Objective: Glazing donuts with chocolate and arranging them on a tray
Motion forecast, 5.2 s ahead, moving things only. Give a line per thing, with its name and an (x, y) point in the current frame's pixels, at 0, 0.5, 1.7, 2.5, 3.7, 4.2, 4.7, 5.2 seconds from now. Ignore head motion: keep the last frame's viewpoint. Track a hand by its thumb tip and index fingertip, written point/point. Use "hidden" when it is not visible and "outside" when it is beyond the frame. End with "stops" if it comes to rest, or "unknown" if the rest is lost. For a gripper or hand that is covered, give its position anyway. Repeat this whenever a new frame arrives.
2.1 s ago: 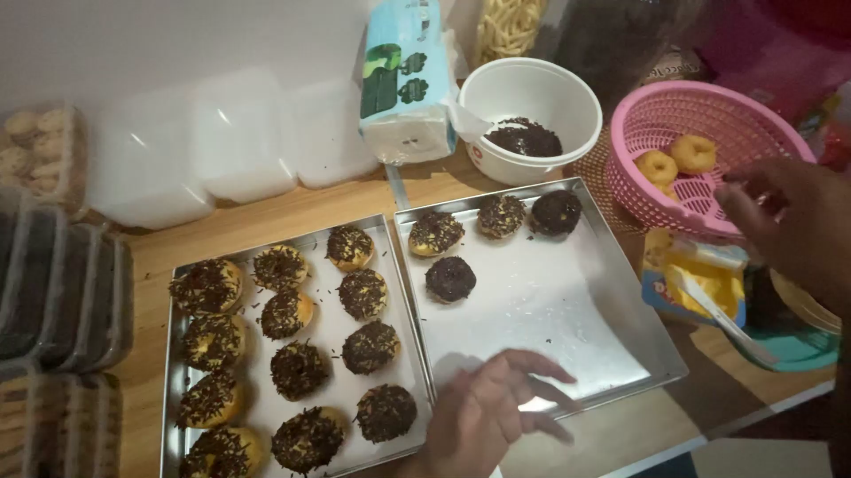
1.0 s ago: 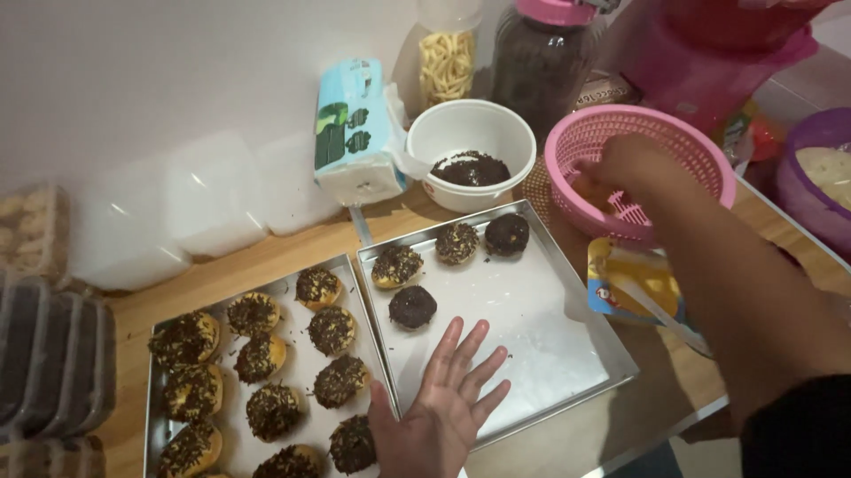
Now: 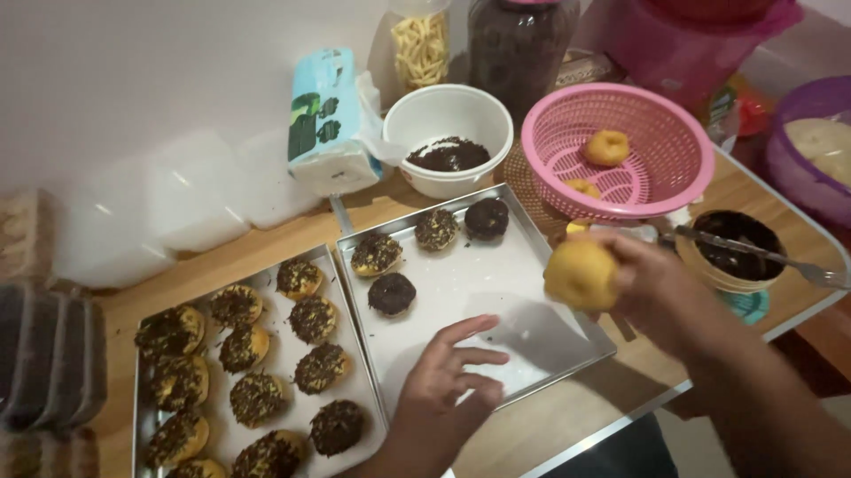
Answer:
round golden donut: (581, 275) (556, 328) (557, 335) (550, 342) (567, 336) (727, 280) (757, 244) (729, 275)
metal fork with chocolate-coated handle: (761, 254) (761, 254) (761, 254) outside (797, 269) (833, 254) (846, 247) (767, 269)
left hand: (501, 385)/(490, 322) (518, 334)/(536, 304) (565, 370)/(530, 300) (560, 379)/(526, 309) (582, 371)/(544, 304) (750, 316)/(684, 252) (779, 277)/(718, 217) (739, 315)/(688, 246)
right hand: (602, 292)/(566, 248) (561, 369)/(578, 298) outside outside outside outside outside outside

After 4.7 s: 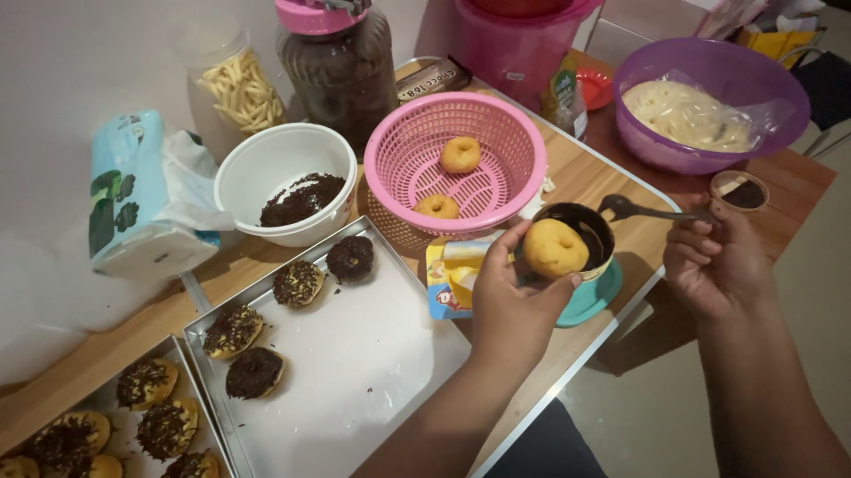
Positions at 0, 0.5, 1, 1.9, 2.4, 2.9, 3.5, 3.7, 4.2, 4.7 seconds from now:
round golden donut: (555, 248) (533, 288) (328, 385) (269, 424) (252, 429) (236, 445) (236, 447) (239, 442) (260, 431) (275, 443)
metal fork with chocolate-coated handle: (661, 214) (604, 249) (437, 338) (413, 369) (356, 406) (354, 416) (384, 398) (380, 399) (389, 380) (403, 397)
left hand: (579, 277)/(530, 222) (547, 327)/(507, 259) (346, 441)/(309, 352) outside/(248, 397) (277, 475)/(230, 412) (284, 461)/(193, 443) (287, 466)/(196, 448) (290, 450)/(200, 446) (292, 461)/(233, 413) outside/(253, 410)
right hand: (707, 201)/(707, 204) (675, 218)/(660, 222) (506, 371)/(516, 366) (451, 393)/(451, 371) (413, 425)/(370, 409) (401, 442)/(373, 413) (428, 426)/(405, 401) (425, 429)/(405, 407) (433, 409)/(410, 383) (483, 432)/(426, 366)

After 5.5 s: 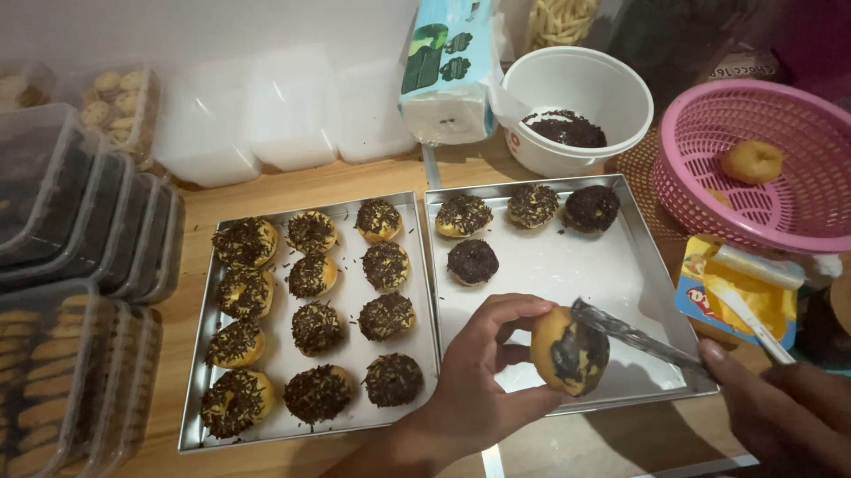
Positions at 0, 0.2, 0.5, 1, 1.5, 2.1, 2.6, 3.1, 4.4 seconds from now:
round golden donut: (569, 351) (571, 351) (567, 351) (570, 360) (565, 355) (557, 350) (561, 357) (563, 360) (533, 326)
metal fork with chocolate-coated handle: (652, 345) (638, 377) (637, 381) (646, 363) (649, 362) (632, 364) (627, 367) (633, 356) (633, 361)
left hand: (576, 398)/(545, 311) (576, 393)/(544, 312) (571, 398)/(538, 317) (571, 409)/(538, 326) (576, 407)/(529, 322) (571, 405)/(523, 314) (572, 416)/(535, 317) (574, 420)/(542, 316) (538, 348)/(514, 295)
right hand: (732, 405)/(705, 353) (717, 442)/(682, 369) (731, 438)/(694, 372) (726, 419)/(691, 363) (731, 422)/(701, 356) (710, 415)/(661, 366) (705, 422)/(662, 372) (708, 397)/(664, 349) (706, 388)/(673, 348)

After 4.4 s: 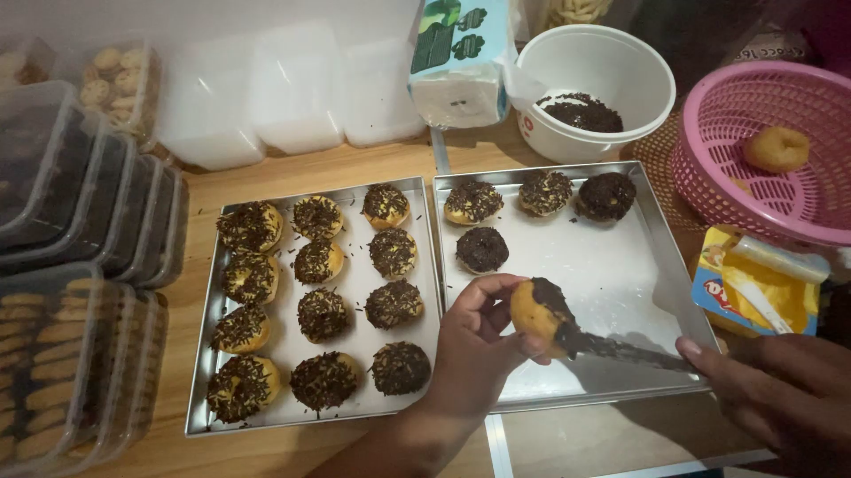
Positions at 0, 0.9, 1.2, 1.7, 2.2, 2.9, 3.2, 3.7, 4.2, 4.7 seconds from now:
round golden donut: (544, 319) (531, 290) (527, 293) (530, 295) (525, 289) (533, 299) (530, 301) (545, 305) (565, 324) (580, 344)
metal fork with chocolate-coated handle: (645, 356) (577, 336) (604, 313) (616, 307) (609, 343) (631, 331) (625, 331) (644, 326) (638, 354) (631, 359)
left hand: (549, 341)/(525, 287) (530, 314)/(512, 275) (518, 318)/(517, 276) (519, 323)/(519, 277) (517, 314)/(509, 276) (527, 330)/(505, 280) (535, 331)/(502, 283) (542, 333)/(518, 280) (567, 361)/(555, 282) (571, 390)/(567, 307)
right hand: (720, 385)/(688, 344) (629, 385)/(623, 342) (644, 363)/(641, 323) (654, 366)/(647, 325) (660, 384)/(650, 343) (718, 367)/(679, 363) (693, 388)/(673, 344) (705, 375)/(687, 360) (710, 375)/(684, 343) (728, 411)/(691, 349)

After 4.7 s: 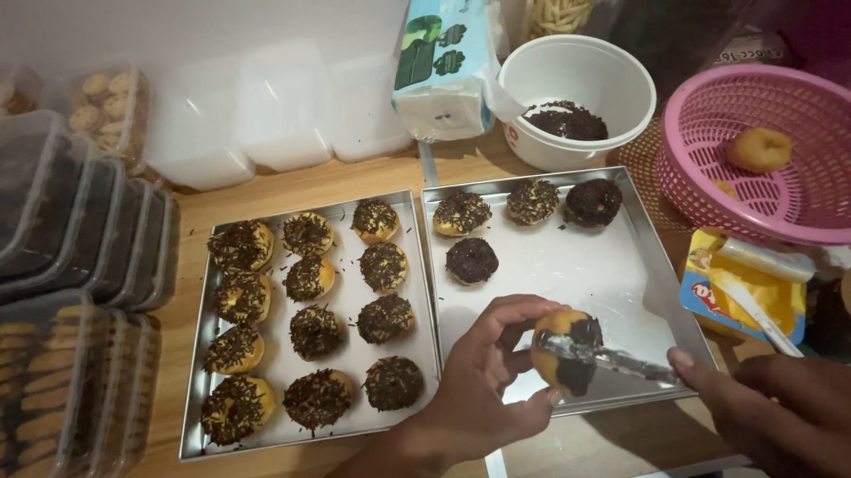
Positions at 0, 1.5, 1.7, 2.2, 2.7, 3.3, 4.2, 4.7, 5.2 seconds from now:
round golden donut: (566, 351) (566, 371) (564, 372) (569, 384) (574, 403) (545, 347) (524, 315) (523, 315) (536, 333)
metal fork with chocolate-coated handle: (621, 362) (643, 381) (650, 362) (682, 378) (647, 384) (625, 370) (617, 361) (611, 364) (624, 368)
left hand: (560, 397)/(552, 315) (529, 398)/(564, 319) (532, 400)/(564, 321) (534, 407)/(564, 326) (527, 415)/(556, 356) (517, 374)/(531, 300) (546, 363)/(480, 308) (545, 359)/(480, 308) (558, 375)/(504, 316)
right hand: (718, 412)/(678, 352) (722, 432)/(692, 375) (726, 419)/(701, 361) (762, 416)/(720, 362) (729, 397)/(671, 358) (683, 405)/(649, 368) (687, 421)/(658, 365) (691, 443)/(659, 364) (694, 406)/(666, 363)

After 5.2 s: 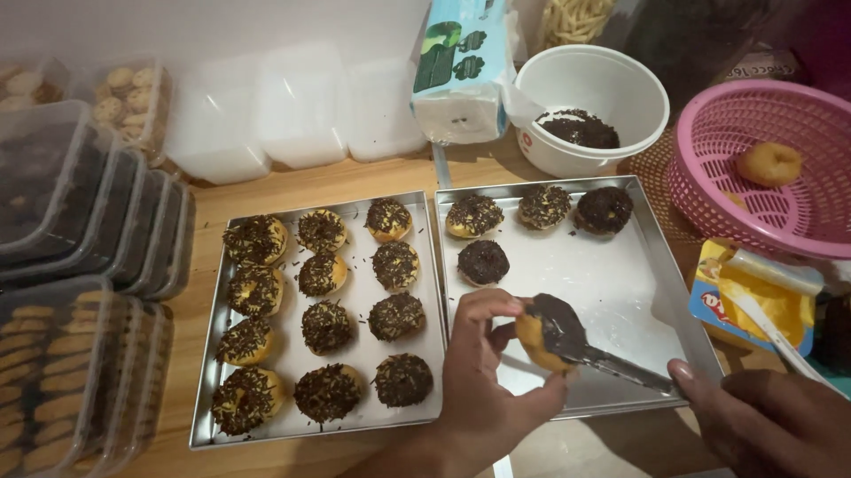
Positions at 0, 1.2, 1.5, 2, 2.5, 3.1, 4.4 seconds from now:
round golden donut: (551, 333) (571, 355) (571, 350) (561, 336) (569, 346) (563, 346) (539, 314)
metal fork with chocolate-coated handle: (634, 373) (653, 382) (646, 365) (646, 377) (650, 377) (658, 350) (623, 353)
left hand: (571, 376)/(521, 316) (577, 400)/(537, 348) (578, 405)/(526, 336) (568, 387)/(517, 322) (562, 394)/(525, 323) (547, 383)/(529, 310) (536, 356)/(510, 293)
right hand: (704, 413)/(677, 369) (753, 425)/(711, 371) (731, 402)/(693, 355) (721, 410)/(688, 360) (716, 408)/(695, 359) (727, 404)/(712, 350) (660, 410)/(653, 361)

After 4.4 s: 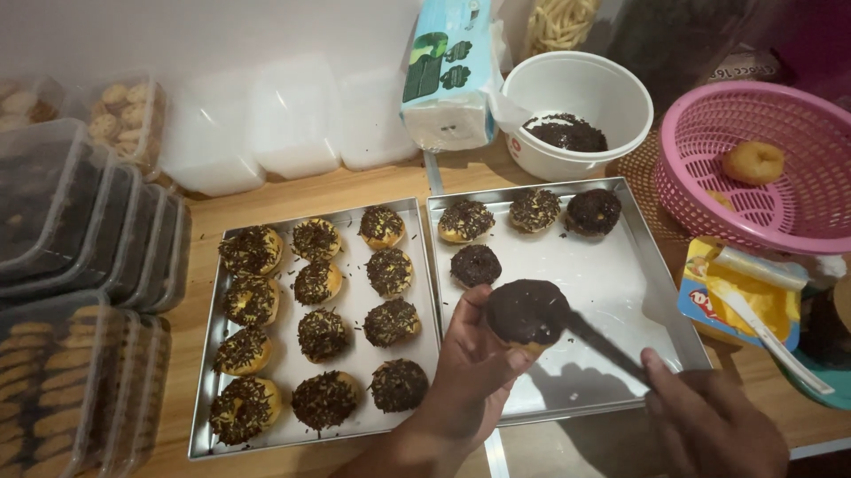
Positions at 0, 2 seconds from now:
round golden donut: (527, 316) (511, 357)
metal fork with chocolate-coated handle: (612, 352) outside
left hand: (524, 357)/(499, 296) (479, 373)/(507, 311)
right hand: (649, 407)/(640, 359) outside

